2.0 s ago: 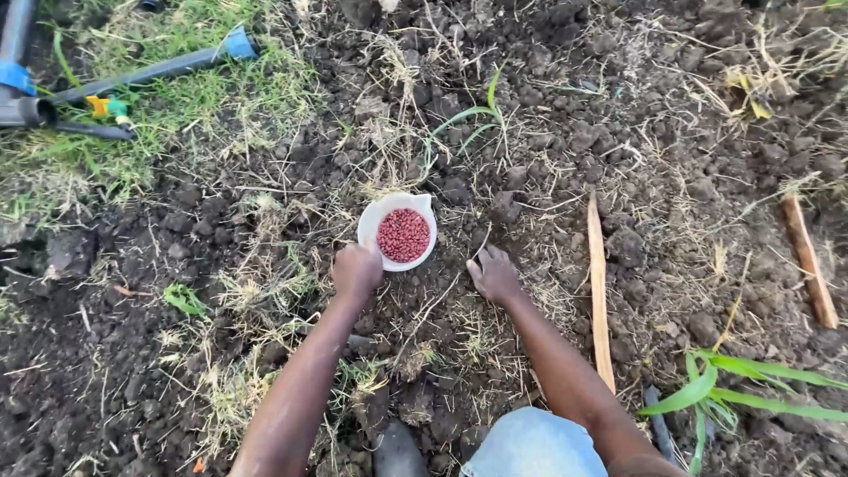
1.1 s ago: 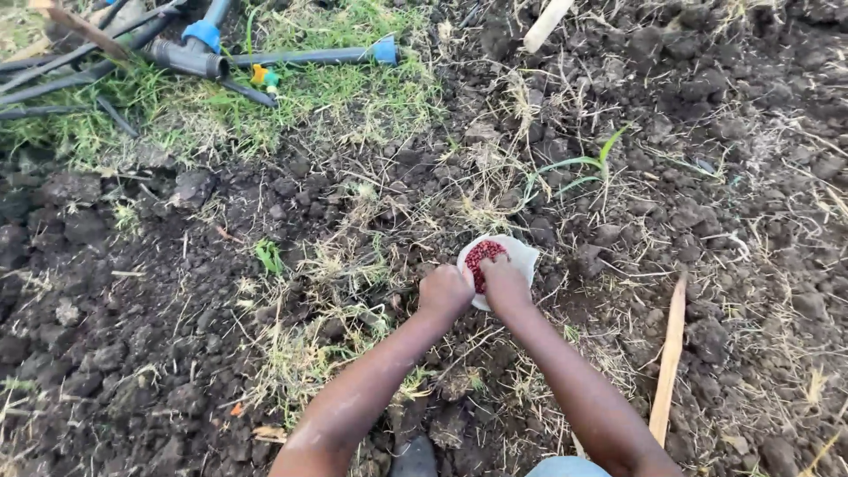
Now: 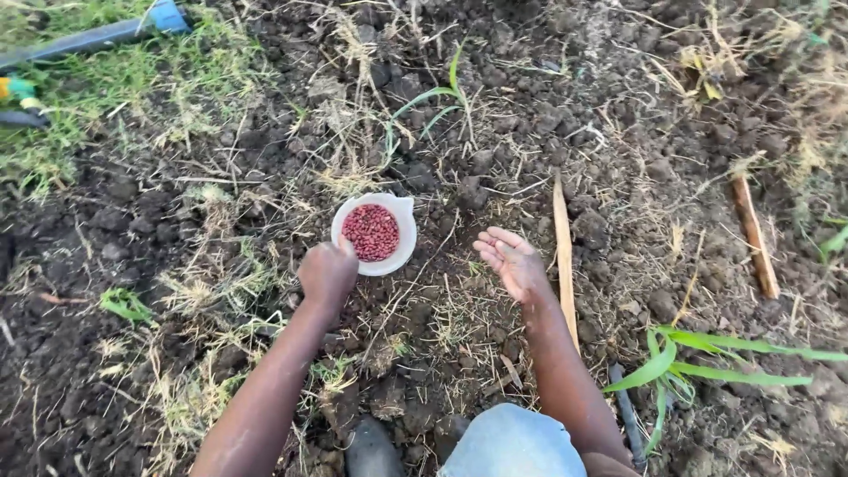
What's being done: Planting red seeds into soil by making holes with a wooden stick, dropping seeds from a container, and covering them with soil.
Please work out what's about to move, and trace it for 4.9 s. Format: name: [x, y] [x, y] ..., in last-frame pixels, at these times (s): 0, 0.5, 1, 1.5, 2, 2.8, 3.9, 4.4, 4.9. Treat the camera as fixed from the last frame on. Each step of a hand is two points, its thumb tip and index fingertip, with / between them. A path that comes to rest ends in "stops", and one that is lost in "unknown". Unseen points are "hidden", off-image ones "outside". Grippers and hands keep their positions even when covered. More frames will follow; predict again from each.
white plastic jug of red seeds: [374, 233] [376, 234] [374, 233] [376, 229] [369, 228] [372, 229] [361, 228] [368, 238] [198, 314]
pointed pale wooden stick: [564, 262] [564, 262] [564, 262] [564, 262] [564, 262] [564, 262] [564, 262] [556, 267] [560, 213]
left hand: [349, 248]/[342, 266] [350, 245]/[345, 264] [347, 243]/[346, 263] [350, 241]/[347, 260] [341, 239]/[339, 261] [346, 242]/[339, 261] [338, 237]/[325, 255] [334, 254]/[334, 274] [184, 356]/[203, 360]
right hand: [497, 243]/[490, 227] [497, 229]/[490, 214] [498, 227]/[492, 212] [442, 208]/[416, 197] [461, 249]/[456, 245] [455, 225]/[454, 218] [452, 222]/[473, 186] [553, 323]/[566, 312] [553, 298]/[568, 279]

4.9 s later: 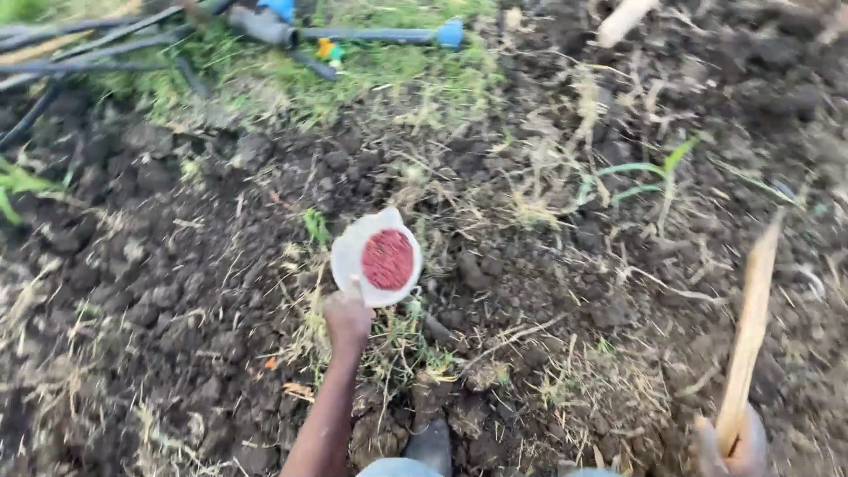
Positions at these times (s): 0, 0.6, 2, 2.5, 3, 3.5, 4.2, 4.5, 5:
white plastic jug of red seeds: [378, 260] [260, 245] [358, 273] [350, 276] [357, 286] [368, 293] [375, 290] stops
pointed pale wooden stick: [749, 338] [548, 232] [462, 226] [496, 226] [474, 248] [543, 217] [572, 143] stops
dark clod of soil: hidden hidden hidden hidden hidden hidden hidden [453, 190] [435, 176]
left hand: [356, 285]/[363, 296] [262, 279]/[280, 275] [338, 308]/[342, 310] [328, 306]/[339, 312] [336, 310]/[347, 311] [340, 316]/[349, 311] [343, 312]/[350, 307] stops
right hand: [699, 419]/[724, 409] [561, 263]/[539, 216] [454, 238]/[457, 211] [488, 225]/[478, 219] [471, 260]/[480, 278] [530, 220]/[508, 205] [457, 186]/[444, 181] [425, 202]/[427, 193] [415, 162]/[425, 158]

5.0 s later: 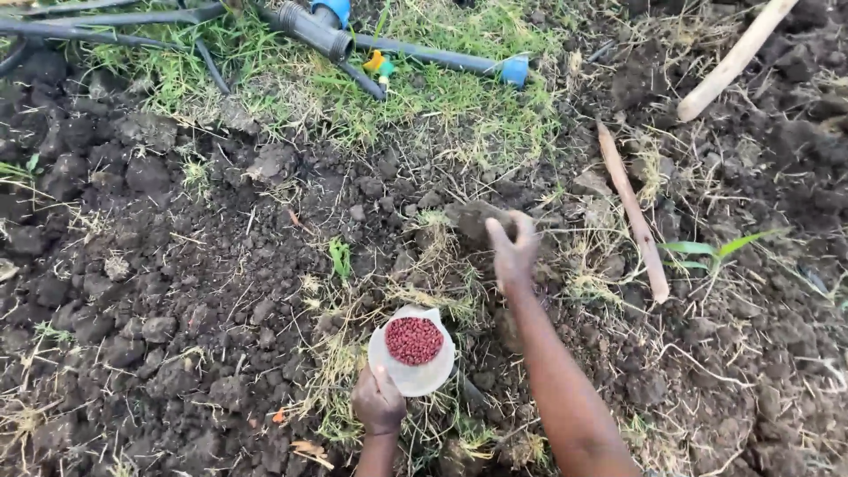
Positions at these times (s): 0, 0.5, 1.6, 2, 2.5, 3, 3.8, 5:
dark clod of soil: [480, 221] [354, 193] stops
left hand: [379, 372]/[378, 355] [375, 371]/[376, 355] [379, 368]/[387, 383] [373, 374]/[379, 366] [376, 377]/[382, 368] [374, 378]/[381, 368] [378, 376]/[380, 361] [376, 369]/[375, 350]
right hand: [488, 224]/[496, 218] [470, 309]/[478, 296] [430, 340]/[406, 337] [476, 270]/[470, 251] [496, 238]/[482, 235] [444, 288]/[438, 288] [523, 288]/[505, 283] outside

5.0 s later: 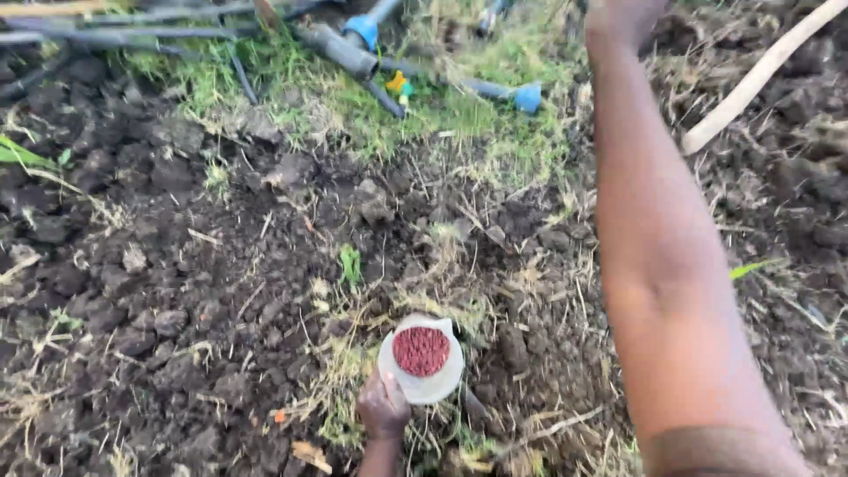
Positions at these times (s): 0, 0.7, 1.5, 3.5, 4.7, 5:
white plastic jug of red seeds: [421, 358] [417, 362] [421, 361] [416, 357] [563, 279] [564, 277]
pointed pale wooden stick: [639, 237] [639, 237] [639, 237] [686, 394] [726, 379] [654, 344]
left hand: [385, 374]/[385, 356] [383, 381]/[382, 361] [386, 384]/[392, 382] [394, 380]/[387, 357] [540, 286]/[525, 293] [548, 282]/[528, 294]
right hand: [600, 12]/outside [494, 223]/[529, 203] [563, 343]/[582, 308] [703, 475]/[677, 450] [739, 415]/[732, 394] [652, 377]/[657, 362]

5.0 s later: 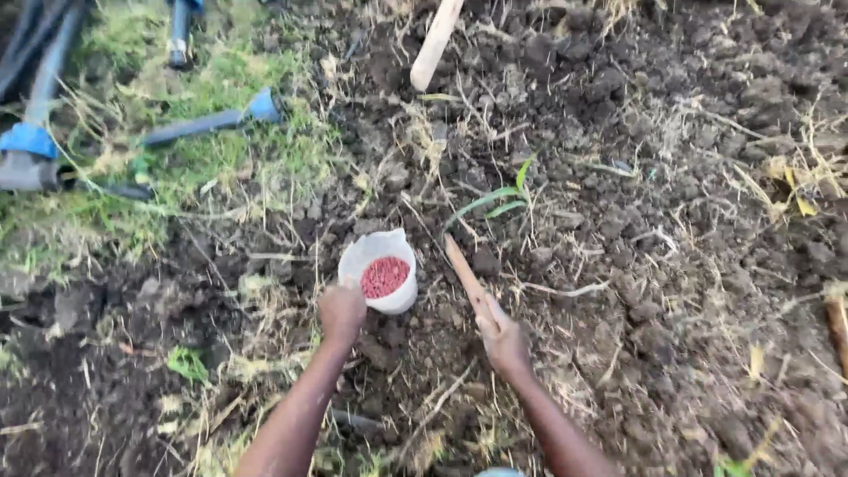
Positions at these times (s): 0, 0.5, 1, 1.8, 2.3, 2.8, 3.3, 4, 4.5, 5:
white plastic jug of red seeds: [379, 272] [400, 297] [423, 317] [413, 323] [432, 362] [433, 351] [431, 345] [427, 344] [426, 338] [427, 332]
pointed pale wooden stick: [474, 291] [477, 308] [486, 301] [505, 305] [474, 309] [548, 317] [531, 302] stops
left hand: [362, 289]/[359, 305] [379, 324]/[381, 331] [398, 332]/[403, 343] [384, 337]/[380, 316] [400, 352]/[405, 345] [396, 333]/[401, 324] [395, 335]/[395, 319] [390, 329]/[392, 318] stops
right hand: [481, 324]/[488, 303] [475, 334]/[487, 321] [496, 312]/[500, 303] [513, 332]/[515, 324] [490, 353]/[496, 332] [576, 365]/[575, 336] [423, 227]/[424, 207] [427, 228]/[436, 228] [427, 225]/[433, 220] [481, 296]/[483, 278]

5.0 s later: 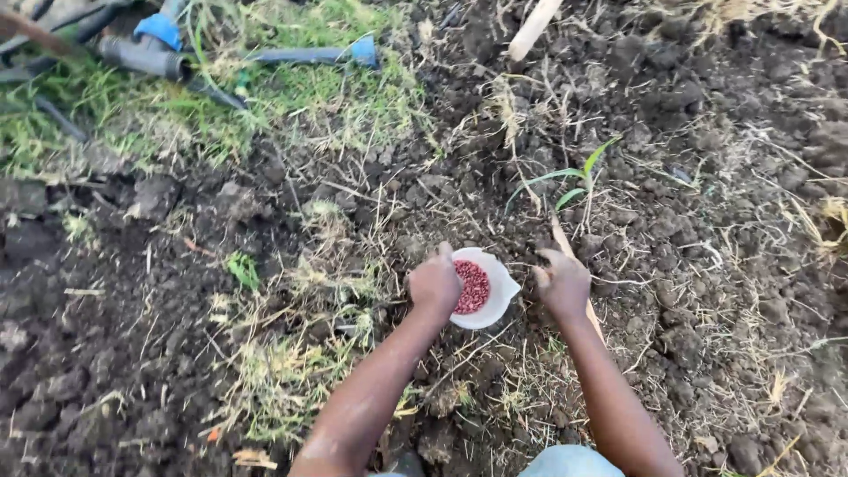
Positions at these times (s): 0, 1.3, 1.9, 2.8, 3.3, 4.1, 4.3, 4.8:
right hand: [530, 272]/[535, 255] [525, 270]/[510, 265] [528, 211]/[519, 204] [520, 209]/[519, 188] [484, 207]/[477, 197] [516, 222]/[515, 202] [517, 195]/[529, 191] [514, 198]/[540, 187]

